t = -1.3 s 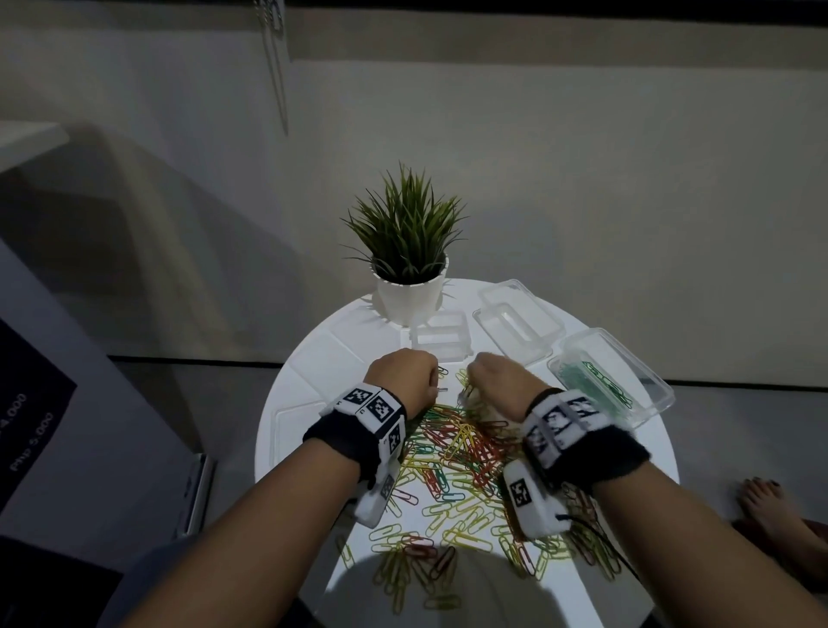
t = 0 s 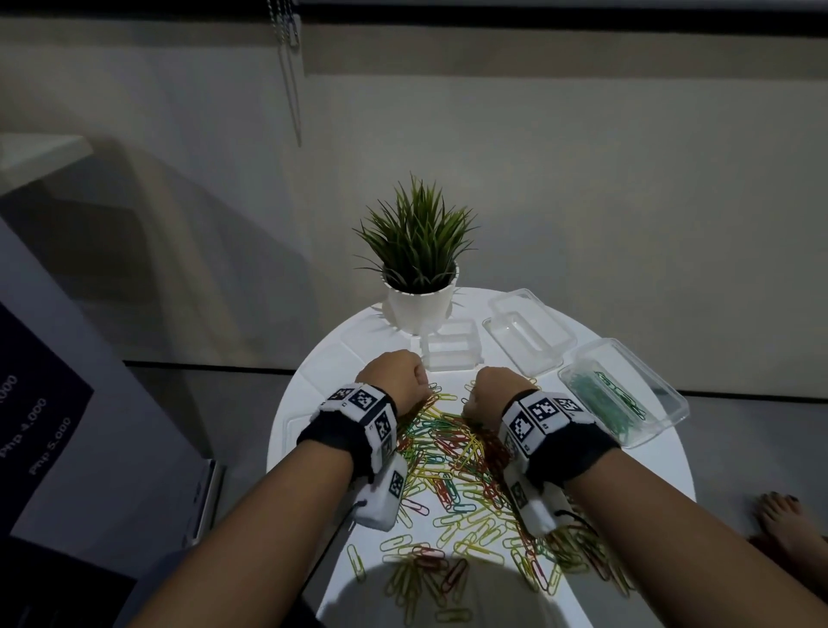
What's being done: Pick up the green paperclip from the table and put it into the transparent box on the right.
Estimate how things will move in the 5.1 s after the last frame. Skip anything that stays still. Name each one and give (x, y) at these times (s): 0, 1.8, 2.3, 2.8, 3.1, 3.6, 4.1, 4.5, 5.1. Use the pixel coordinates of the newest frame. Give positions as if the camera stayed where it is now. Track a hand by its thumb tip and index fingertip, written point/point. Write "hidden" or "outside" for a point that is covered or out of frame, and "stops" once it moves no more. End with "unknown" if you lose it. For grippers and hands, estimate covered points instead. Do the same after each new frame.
right hand: (470, 399)/(485, 405) (618, 395)/(664, 355) (618, 412)/(659, 387) (617, 414)/(660, 385) (615, 415)/(655, 385) (629, 449)/(622, 447) (625, 458)/(628, 469) (636, 479)/(626, 475) (563, 473)/(562, 472)

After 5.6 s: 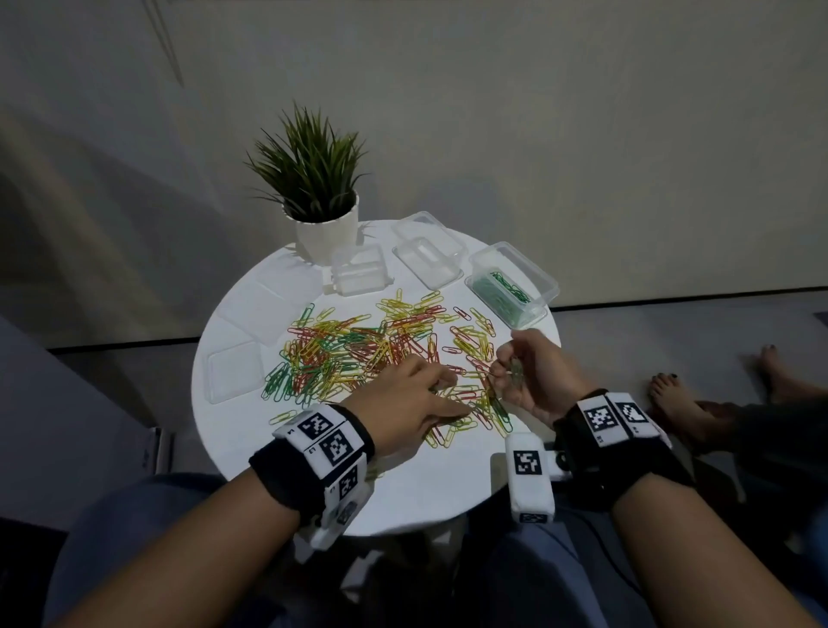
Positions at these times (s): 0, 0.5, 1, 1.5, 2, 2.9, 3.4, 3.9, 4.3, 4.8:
left hand: (439, 408)/(476, 401) (482, 412)/(481, 398) (452, 390)/(443, 385) (392, 344)/(390, 327) (427, 411)/(404, 405) (412, 391)/(412, 392) (393, 374)/(391, 382) (376, 355)/(376, 368) (375, 354)/(365, 360) (415, 374)/(407, 373)
right hand: (508, 340)/(507, 358) (508, 406)/(515, 411) (524, 365)/(532, 373) (463, 374)/(450, 384) (467, 387)/(467, 389) (477, 384)/(461, 388) (461, 380)/(465, 389) (451, 389)/(459, 390) (459, 385)/(468, 397) (467, 368)/(477, 383)

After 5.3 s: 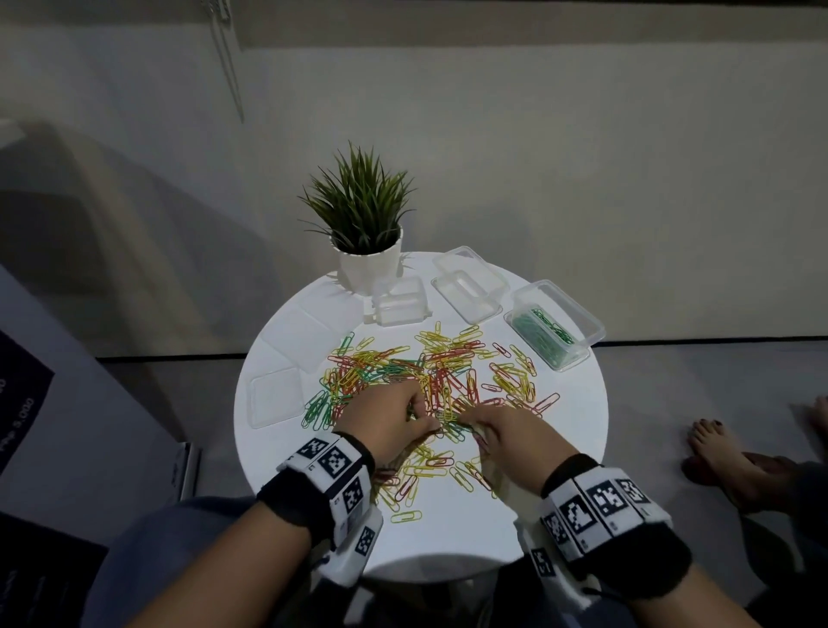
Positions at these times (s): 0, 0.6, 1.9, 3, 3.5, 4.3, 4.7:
bunch of green paperclips: (411, 409) hidden (396, 382) hidden hidden hidden hidden
left hand: (441, 418)/(421, 412) (439, 435)/(418, 414) (404, 358)/(398, 376) (436, 392)/(430, 404) (390, 364)/(392, 387) (426, 428)/(409, 424) (399, 375)/(395, 396)
right hand: (484, 420)/(456, 420) (472, 410)/(466, 418) (459, 420)/(459, 420) (482, 397)/(467, 410) (462, 417)/(456, 428) (450, 416)/(450, 409) (452, 421)/(455, 427)

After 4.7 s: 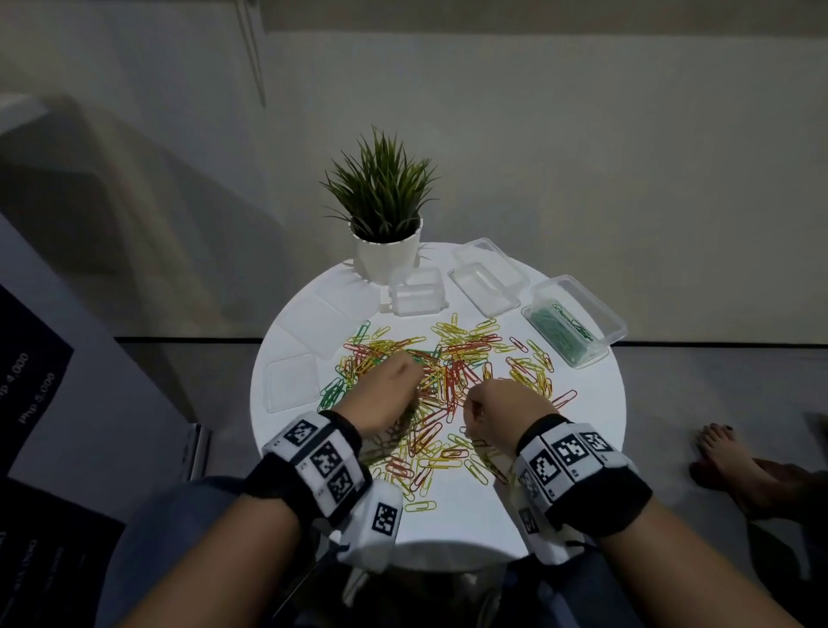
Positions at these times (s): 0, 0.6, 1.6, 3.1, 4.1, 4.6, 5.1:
left hand: (417, 366)/(412, 386) (386, 364)/(400, 381) (396, 426)/(376, 411) (400, 427)/(400, 427) (421, 358)/(410, 379) (419, 359)/(415, 381) (427, 398)/(422, 398)
right hand: (467, 414)/(471, 420) (441, 376)/(427, 386) (410, 406)/(425, 403) (454, 363)/(437, 362) (439, 397)/(450, 394) (455, 379)/(466, 389) (481, 360)/(464, 371)

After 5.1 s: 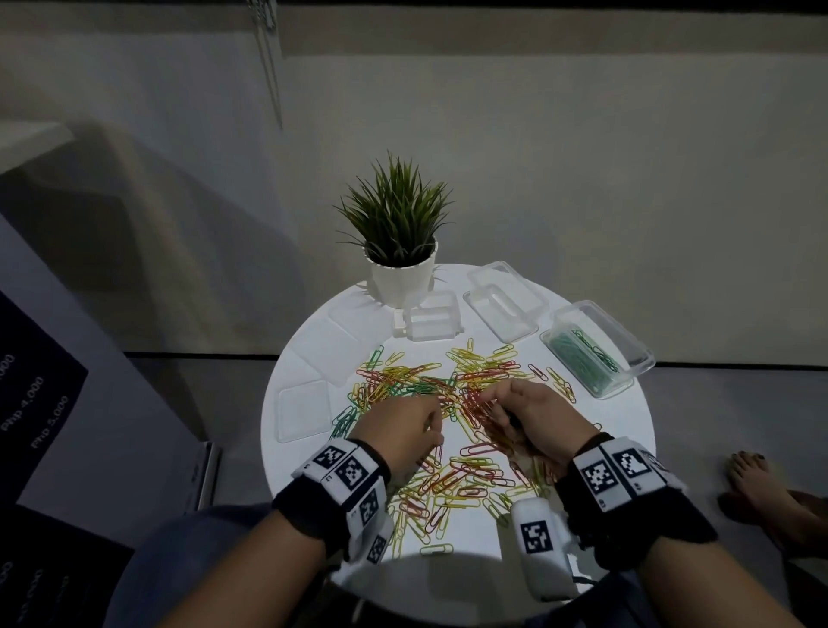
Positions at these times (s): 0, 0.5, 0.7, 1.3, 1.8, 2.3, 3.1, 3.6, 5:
bunch of green paperclips: (514, 420) hidden hidden hidden hidden (513, 397) hidden hidden hidden
left hand: (442, 430)/(437, 430) (442, 419)/(440, 418) (437, 427)/(435, 422) (445, 412)/(447, 405) (441, 383)/(436, 393) (425, 356)/(434, 373) (467, 419)/(462, 412) (472, 418)/(467, 413) (470, 397)/(490, 406)
right hand: (499, 391)/(481, 403) (489, 423)/(482, 435) (480, 419)/(473, 427) (464, 419)/(469, 413) (452, 434)/(465, 426) (498, 368)/(491, 385) (501, 399)/(498, 407) (501, 424)/(508, 436) (513, 363)/(498, 373)

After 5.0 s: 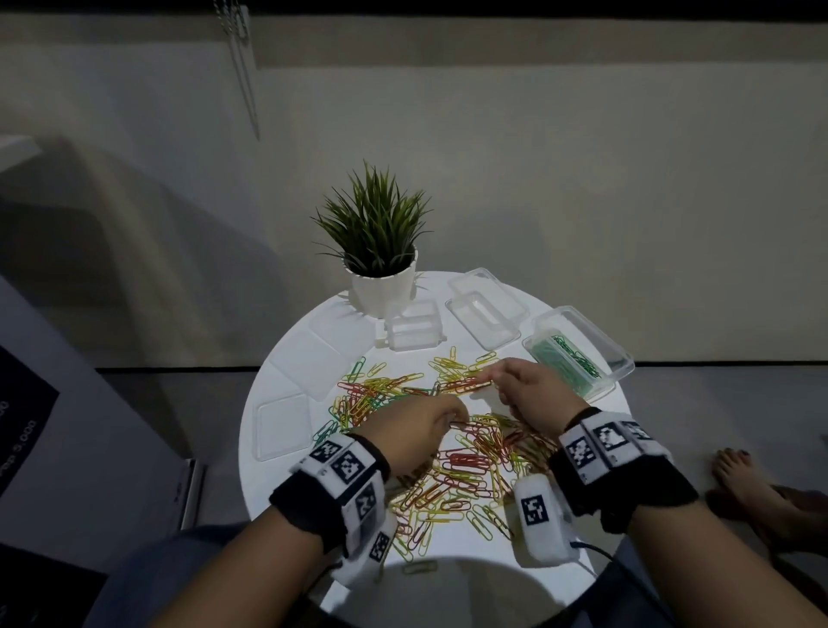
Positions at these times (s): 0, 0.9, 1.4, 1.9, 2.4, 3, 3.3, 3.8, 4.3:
bunch of green paperclips: hidden hidden (504, 378) hidden hidden hidden hidden hidden (575, 352)
bunch of green paperclips: hidden hidden hidden hidden (404, 386) (408, 382) (410, 379) (413, 375) (448, 366)
left hand: (452, 408)/(473, 416) (426, 387)/(419, 380) (420, 372)/(418, 382) (409, 344)/(399, 368) (429, 390)/(417, 404) (457, 409)/(459, 403) (450, 405)/(447, 406) (442, 382)/(442, 390) (473, 374)/(469, 379)
right hand: (495, 372)/(479, 382) (459, 398)/(470, 409) (492, 354)/(503, 365) (469, 373)/(461, 389) (453, 409)/(467, 417) (472, 418)/(488, 421) (482, 396)/(486, 407) (566, 321)/(571, 319) (620, 311)/(600, 304)

